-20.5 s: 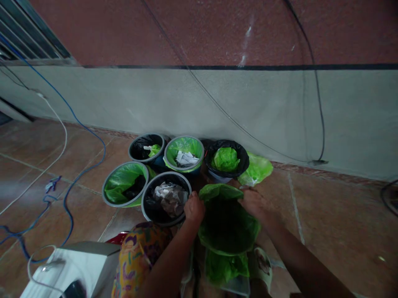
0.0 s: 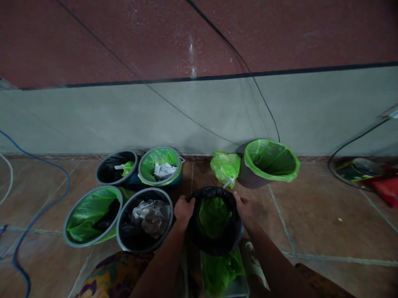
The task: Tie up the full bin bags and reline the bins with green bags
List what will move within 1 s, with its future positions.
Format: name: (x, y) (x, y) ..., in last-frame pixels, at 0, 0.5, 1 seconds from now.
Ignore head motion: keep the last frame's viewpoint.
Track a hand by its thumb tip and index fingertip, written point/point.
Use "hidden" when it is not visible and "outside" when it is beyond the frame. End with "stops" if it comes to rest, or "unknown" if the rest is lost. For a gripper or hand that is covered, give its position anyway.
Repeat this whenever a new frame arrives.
left hand: (192, 199)/(187, 200) (192, 193)/(192, 192) (182, 198)/(181, 196)
right hand: (235, 194)/(233, 202) (231, 191)/(229, 190) (240, 190)/(237, 189)

